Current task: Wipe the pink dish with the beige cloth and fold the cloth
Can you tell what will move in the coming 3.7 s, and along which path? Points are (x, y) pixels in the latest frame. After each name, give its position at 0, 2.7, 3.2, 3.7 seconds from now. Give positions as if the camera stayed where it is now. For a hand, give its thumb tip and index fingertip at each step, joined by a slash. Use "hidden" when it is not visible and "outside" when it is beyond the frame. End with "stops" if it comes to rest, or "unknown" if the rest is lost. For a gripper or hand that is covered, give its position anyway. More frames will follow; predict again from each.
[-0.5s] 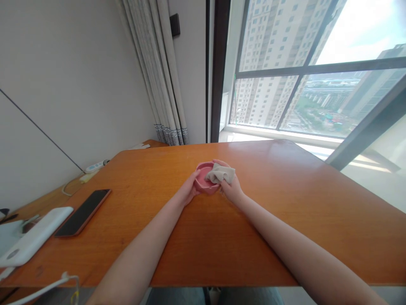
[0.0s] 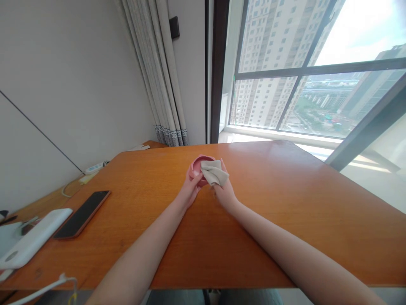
pink dish: (202, 170) (186, 170) (200, 176) (209, 181)
beige cloth: (214, 173) (198, 177) (209, 172) (220, 167)
left hand: (201, 172)/(198, 163) (184, 167)/(189, 163) (195, 172)/(200, 169) (203, 173)/(204, 169)
right hand: (210, 179)/(212, 162) (205, 189)/(198, 175) unknown

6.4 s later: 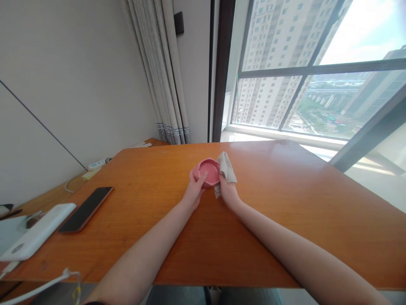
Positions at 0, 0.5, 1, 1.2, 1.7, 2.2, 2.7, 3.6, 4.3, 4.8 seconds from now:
pink dish: (209, 173) (205, 173) (215, 180) (209, 174) (212, 181) (204, 176) (213, 183) (209, 177) stops
beige cloth: (226, 170) (223, 165) (224, 160) (228, 163) (226, 165) (225, 167) (224, 169) (223, 179) (224, 178) (224, 182)
left hand: (204, 171)/(200, 167) (204, 172)/(202, 169) (209, 173)/(211, 170) (204, 171)/(203, 167) (204, 170)/(208, 171) (196, 168)/(200, 166) (206, 172)/(208, 172) (200, 170)/(202, 170) unknown
right hand: (220, 171)/(218, 166) (221, 169)/(218, 165) (225, 164)/(222, 162) (224, 167)/(222, 164) unknown

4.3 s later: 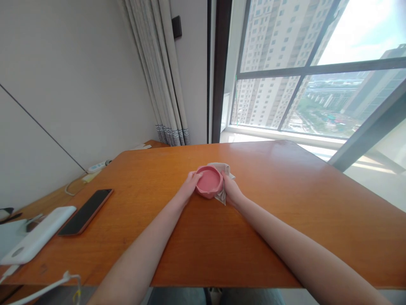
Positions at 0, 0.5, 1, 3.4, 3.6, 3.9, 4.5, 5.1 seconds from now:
pink dish: (209, 178) (210, 179) (206, 178) hidden (269, 167) stops
beige cloth: (223, 179) (223, 183) (219, 186) (212, 191) (212, 191) (212, 192) (210, 191) (207, 192)

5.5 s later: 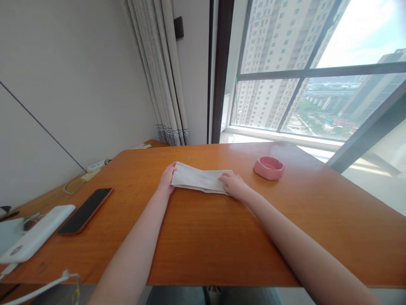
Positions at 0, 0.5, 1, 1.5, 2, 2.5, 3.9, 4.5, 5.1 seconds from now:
beige cloth: (202, 180) (211, 177) (212, 177) (211, 178) (210, 179) (209, 183) (196, 182) (203, 183) (205, 185)
left hand: (178, 171)/(179, 165) (202, 188)/(204, 185) (193, 187)/(196, 186) (196, 185)/(194, 189) (199, 182)/(198, 175) (199, 183)/(196, 174) (164, 180)/(165, 177) (214, 186)/(216, 183) (204, 179)/(207, 173)
right hand: (225, 186)/(219, 180) (222, 186)/(218, 182) (234, 185)/(230, 184) (223, 187)/(230, 191) (216, 183)/(221, 173) (220, 180)/(226, 170) (218, 186)/(218, 177) (220, 180)/(216, 178) (221, 176)/(221, 170)

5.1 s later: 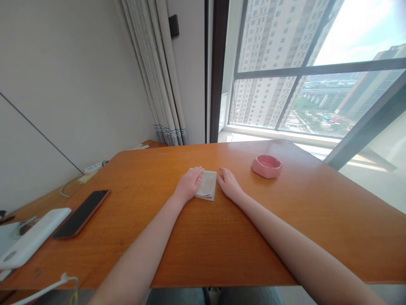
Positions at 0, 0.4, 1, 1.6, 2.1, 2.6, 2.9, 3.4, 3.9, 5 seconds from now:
pink dish: (267, 166) (267, 166) (267, 166) (267, 166) (267, 166) (267, 166) (267, 166) (267, 166) (267, 166) (220, 168)
beige cloth: (202, 185) (218, 186) (273, 200) (301, 206) stops
left hand: (202, 179)/(205, 173) (213, 190)/(215, 179) (206, 188)/(204, 178) (202, 181)/(205, 180) (203, 180)/(203, 183) (202, 182)/(204, 183) (202, 182)/(204, 183) (203, 183)/(204, 183) (205, 181)/(203, 185) (216, 187)/(214, 170)
right hand: (219, 176)/(218, 170) (205, 185)/(203, 176) (269, 202)/(257, 189) (220, 192)/(214, 184) (201, 174)/(202, 183) (200, 176)/(201, 185) (200, 176)/(201, 185) (201, 176)/(202, 185) (223, 166)/(223, 159) (220, 180)/(225, 176)

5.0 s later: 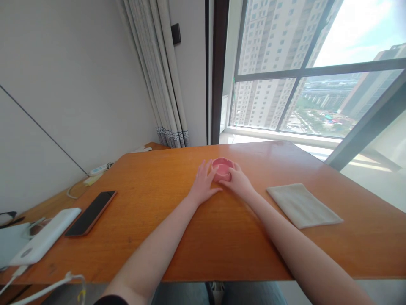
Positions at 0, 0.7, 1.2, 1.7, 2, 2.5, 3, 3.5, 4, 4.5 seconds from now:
pink dish: (222, 169) (175, 175) (144, 179) stops
beige cloth: (302, 205) (302, 205) (302, 205) (273, 206) (212, 202) (151, 216) (122, 221) stops
right hand: (222, 180)/(227, 177) (216, 187)/(214, 170) (225, 183)/(221, 175) (263, 189)/(265, 188) (208, 186)/(208, 176) (221, 181)/(218, 174) (221, 178)/(217, 179) (218, 175)/(213, 176) (216, 178)/(212, 181) (216, 178)/(212, 181)

